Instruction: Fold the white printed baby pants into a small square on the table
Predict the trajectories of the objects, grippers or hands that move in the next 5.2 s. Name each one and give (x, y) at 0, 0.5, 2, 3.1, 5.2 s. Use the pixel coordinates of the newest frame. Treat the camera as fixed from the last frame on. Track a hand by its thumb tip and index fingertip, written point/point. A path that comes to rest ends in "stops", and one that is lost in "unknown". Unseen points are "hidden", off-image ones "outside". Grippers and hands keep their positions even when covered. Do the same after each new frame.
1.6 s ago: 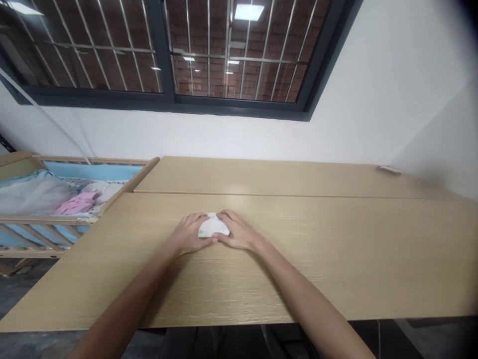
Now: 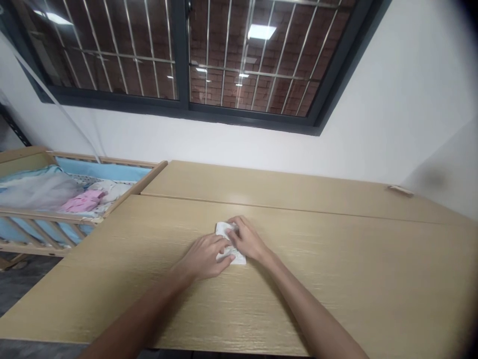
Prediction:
white printed baby pants: (230, 244) (230, 243) (229, 240) (230, 247) (212, 321)
left hand: (231, 255)/(228, 251) (232, 260)/(234, 257) (234, 270)/(231, 267) (222, 241)/(213, 245) unknown
right hand: (229, 229)/(228, 224) (225, 237)/(221, 226) (223, 251)/(210, 239) (232, 233)/(232, 230) (263, 234)/(245, 229)

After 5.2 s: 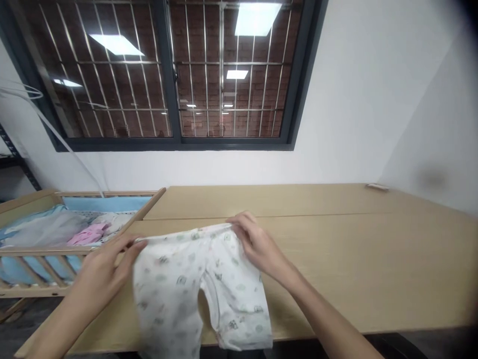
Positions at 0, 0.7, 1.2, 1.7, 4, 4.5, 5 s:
white printed baby pants: (202, 284) (215, 274) (216, 273) (217, 273) (192, 263) stops

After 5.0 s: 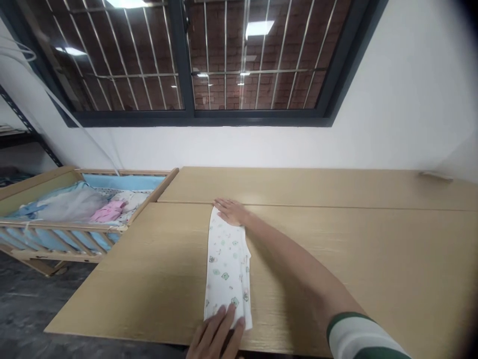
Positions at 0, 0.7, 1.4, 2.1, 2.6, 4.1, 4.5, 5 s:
white printed baby pants: (228, 261) (237, 281) (240, 290) (240, 249) (234, 248) (233, 229) stops
right hand: (218, 214)/(212, 204) outside/(241, 334) (261, 299)/(252, 281) (237, 228)/(234, 215) (217, 250)/(210, 235) (245, 219)/(247, 212) (232, 238)/(227, 220) (240, 235)/(238, 217)

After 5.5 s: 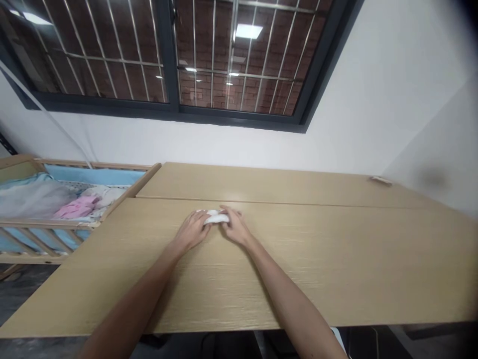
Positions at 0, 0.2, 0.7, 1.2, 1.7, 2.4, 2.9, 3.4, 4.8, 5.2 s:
left hand: (211, 223)/(211, 215) (208, 212)/(208, 216) (208, 225)/(205, 215) (231, 258)/(233, 249) (233, 256)/(230, 242) (228, 244)/(228, 242) (228, 247)/(228, 244) stops
right hand: (224, 222)/(220, 207) (226, 210)/(233, 199) (223, 214)/(231, 202) (207, 228)/(197, 223) (210, 221)/(204, 210) (213, 212)/(209, 203) stops

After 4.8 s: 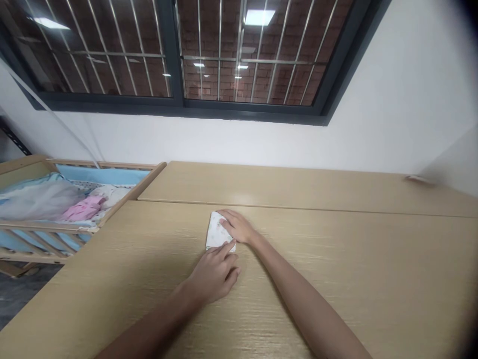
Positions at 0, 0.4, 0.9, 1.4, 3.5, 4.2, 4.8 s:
white printed baby pants: (220, 232) (220, 232) (220, 232) (221, 232) (193, 340) (227, 269) (229, 272)
left hand: (236, 267)/(236, 265) (236, 267)/(236, 265) (234, 265)/(236, 263) (222, 242)/(225, 244) (109, 250)/(117, 238) (194, 212)/(197, 210) (221, 217)/(221, 215)
right hand: (221, 219)/(216, 212) (221, 220)/(216, 212) (221, 220)/(216, 212) (228, 213)/(224, 211) (272, 258)/(258, 256) (253, 213)/(250, 210) (251, 208)/(251, 203)

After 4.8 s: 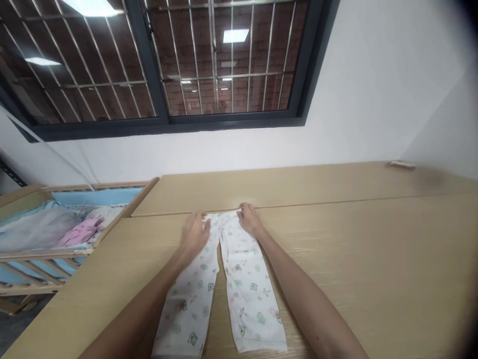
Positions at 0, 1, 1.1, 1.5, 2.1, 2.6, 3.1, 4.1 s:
white printed baby pants: (221, 274) (217, 272) (213, 274) (192, 279) (187, 277) (187, 277) (187, 277) (192, 320)
left hand: (208, 222)/(209, 220) (270, 328)/(263, 350) (249, 320)/(244, 347) (160, 337)/outside outside/(177, 352) outside/(187, 341) outside/(191, 339) outside
right hand: (239, 210)/(239, 206) (240, 208)/(242, 206) (238, 206)/(240, 204) (206, 203)/(207, 200) (113, 342)/(112, 304) (180, 252)/(179, 236) (196, 219)/(194, 208) outside

